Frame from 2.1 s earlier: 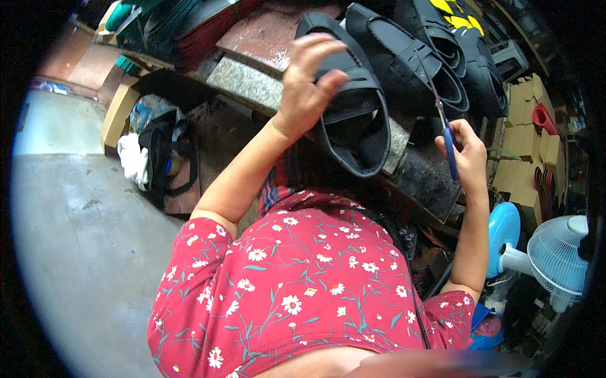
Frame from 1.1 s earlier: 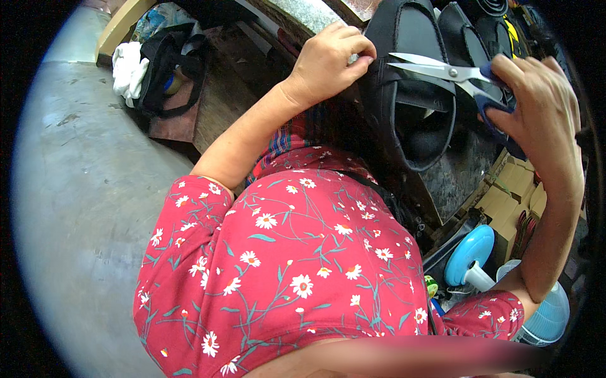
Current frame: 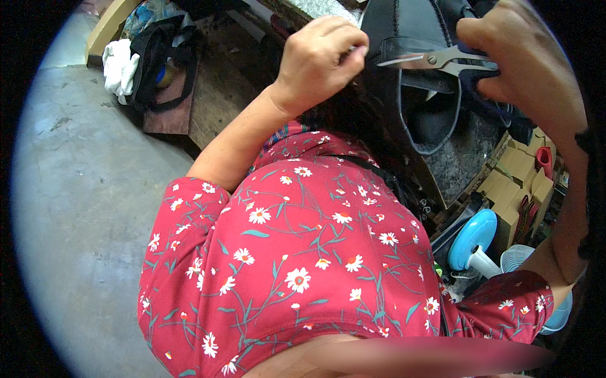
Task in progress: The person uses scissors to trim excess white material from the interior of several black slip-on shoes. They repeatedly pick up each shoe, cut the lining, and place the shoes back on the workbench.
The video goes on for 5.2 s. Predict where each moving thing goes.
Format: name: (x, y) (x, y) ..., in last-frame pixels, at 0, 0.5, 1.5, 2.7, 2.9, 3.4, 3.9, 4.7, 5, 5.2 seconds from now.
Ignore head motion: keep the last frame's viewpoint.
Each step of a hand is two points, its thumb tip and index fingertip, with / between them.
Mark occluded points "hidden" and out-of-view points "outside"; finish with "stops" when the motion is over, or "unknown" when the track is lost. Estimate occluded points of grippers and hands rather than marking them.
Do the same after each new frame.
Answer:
blue-handled scissors: (447, 61) (448, 63) (569, 107) (451, 115) (449, 109) (459, 110) (458, 104) stops
black loafer upper with white lining: (415, 68) (409, 67) (370, 6) (387, 59) (387, 59) (387, 59) (378, 65) stops
left hand: (363, 50)/(360, 46) (358, 73)/(357, 61) (343, 47)/(337, 14) (393, 33)/(390, 20) (375, 25)/(374, 14) (387, 4)/outside (401, 56)/(431, 40) (410, 57)/(426, 52) (405, 56)/(412, 52) (407, 53)/(413, 48)
right hand: (508, 68)/(497, 36) (512, 80)/(507, 49) unknown

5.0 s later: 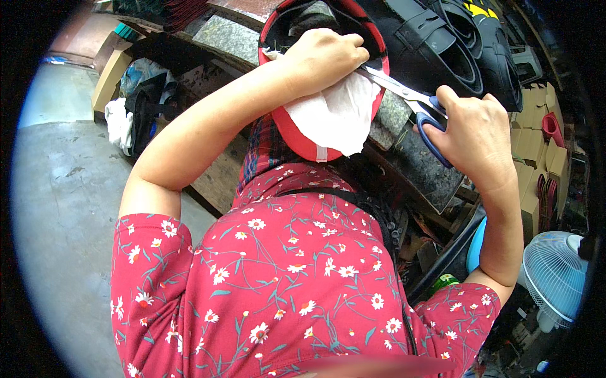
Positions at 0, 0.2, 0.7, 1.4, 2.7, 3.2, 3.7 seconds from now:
blue-handled scissors: (411, 97) (408, 96) (410, 98) (393, 110) (396, 102) (370, 109) (400, 132)
black loafer upper with white lining: (324, 80) (321, 79) (321, 81) (319, 79) (352, 78) (354, 69) (355, 82)
left hand: (347, 62)/(355, 55) (347, 58)/(352, 51) (347, 64)/(345, 60) (268, 35)/(258, 21) (302, 78)/(298, 78) (311, 60)/(307, 56) (310, 67)/(313, 52)
right hand: (430, 122)/(447, 108) (430, 126)/(445, 109) (431, 125)/(447, 112) (414, 144)/(433, 130) (410, 128)/(429, 117) (388, 138)/(407, 123) (403, 155)/(433, 149)

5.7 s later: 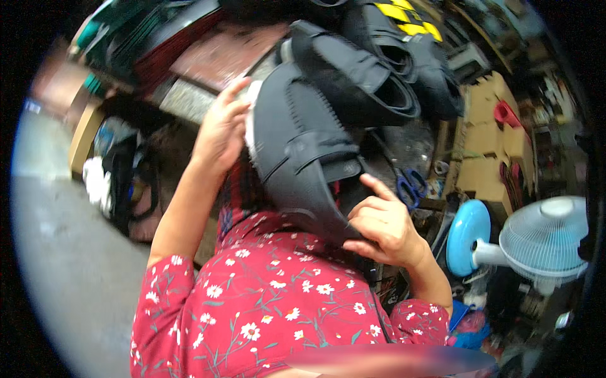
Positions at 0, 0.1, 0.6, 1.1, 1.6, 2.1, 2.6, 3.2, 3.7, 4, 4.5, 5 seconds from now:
black loafer upper with white lining: (305, 151) (342, 177) (523, 163) (469, 68) (400, 44) (402, 40) (434, 68) (457, 88) (483, 104) (461, 104) (403, 59) (439, 106)
nested stack of black loafer uppers: (352, 77) (352, 77) (352, 77) (354, 72) (327, 88) (323, 88) (322, 94) (327, 96) (322, 91) stops
black loafer upper: (381, 40) (381, 40) (381, 40) (381, 40) (386, 46) (391, 52) (397, 60) (422, 71) (425, 72) (330, 91) (308, 94) (329, 38)
left hand: (258, 97)/(259, 76) (250, 81)/(247, 62) (261, 101)/(266, 86) (382, 152)/(415, 115) (309, 158)/(340, 132) (310, 157)/(325, 133) (311, 164)/(323, 138) (308, 162)/(327, 141) (335, 182)/(349, 110) (287, 96)/(322, 84) (243, 100)/(274, 89) (350, 42)/(382, 52)
right hand: (347, 244)/(355, 228) (396, 255)/(402, 238) (528, 234)/(538, 216) (490, 123)/(497, 111) (418, 97)/(423, 85) (404, 90)/(414, 75) (445, 109)/(451, 96) (463, 129)/(472, 110) (470, 180)/(492, 160) (467, 204)/(493, 177) (408, 103)/(421, 87) (454, 209)/(484, 166)

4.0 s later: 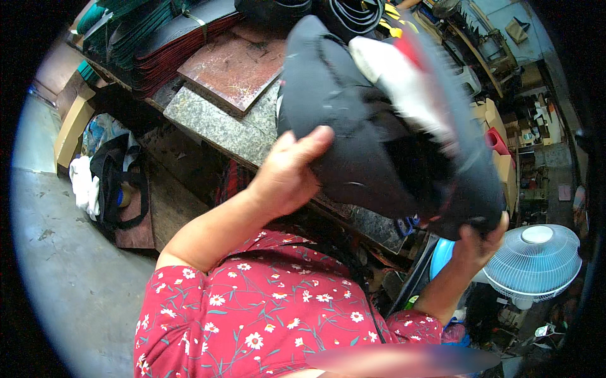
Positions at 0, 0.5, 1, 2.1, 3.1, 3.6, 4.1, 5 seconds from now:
black loafer upper with white lining: (454, 137) (402, 87) (438, 143) (401, 56) (399, 73) stops
black loafer upper: (350, 128) (323, 123) (353, 75) hidden hidden hidden hidden hidden
small stack of black loafer uppers: (450, 107) (450, 107) (450, 107) (450, 107) (456, 117) (472, 106) (445, 123) (461, 122)
left hand: (313, 128)/(340, 117) (260, 123)/(292, 116) (375, 85)/(396, 93) (289, 136)/(297, 109) (288, 127)/(299, 104) (284, 129)/(295, 105) (274, 135)/(283, 112) (283, 134)/(293, 110)
right hand: (456, 227)/(479, 203) (404, 131)/(417, 116) (444, 230)/(472, 194) (386, 89)/(402, 72) (462, 142)/(466, 131) (475, 137)/(482, 124) (458, 145)/(465, 132) (474, 153)/(482, 144)

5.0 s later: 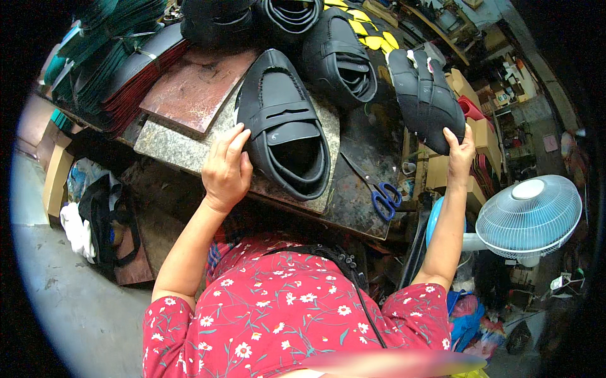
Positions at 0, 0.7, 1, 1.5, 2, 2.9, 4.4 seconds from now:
small stack of black loafer uppers: (426, 99) (428, 90) (405, 110) (409, 95) stops
left hand: (242, 153)/(246, 128) (240, 157)/(243, 132) (245, 169)/(245, 145) (238, 185)/(234, 166) (215, 241)/(211, 237) (205, 242)/(194, 239) (147, 241)/(138, 252)
right hand: (445, 128)/(452, 117) (440, 120)/(447, 108) (407, 123)/(421, 100) (424, 107)/(426, 88) (382, 360)/(393, 362) (301, 177)/(289, 167) (192, 250)/(171, 230)

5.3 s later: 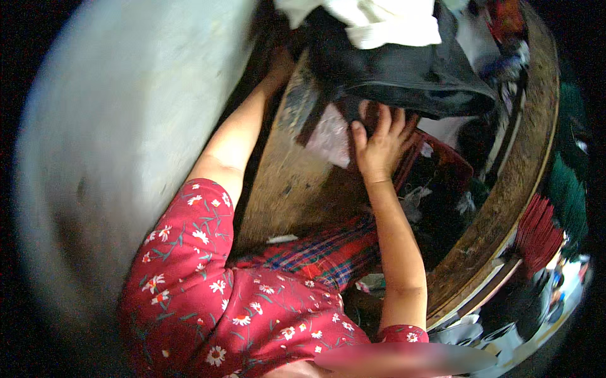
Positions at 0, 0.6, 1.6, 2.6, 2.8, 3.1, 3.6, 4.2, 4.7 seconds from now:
blue-handled scissors: (374, 345) (374, 345) (374, 345) (374, 345) (374, 345) (374, 345) (374, 345) (374, 345) (396, 326)
loose bunch of black shoe uppers: hidden hidden hidden (284, 126) (407, 288) (475, 356) (484, 306) (489, 324) (486, 312)
left hand: (272, 40)/(276, 42) (284, 41)/(280, 38) (282, 98)/(262, 85) (259, 148)/(261, 143) (346, 257)/(421, 362) (476, 338)/(487, 355) (486, 313)/(491, 337) (469, 323)/(503, 331) (460, 292)/(502, 311)
right hand: (351, 122)/(382, 101) (349, 119)/(371, 95) (362, 114)/(384, 94) (396, 223)/(411, 201) (401, 284)/(420, 269) (395, 363)/(415, 351) (446, 343)/(462, 345) (414, 345)/(417, 346) (386, 331)/(391, 331)

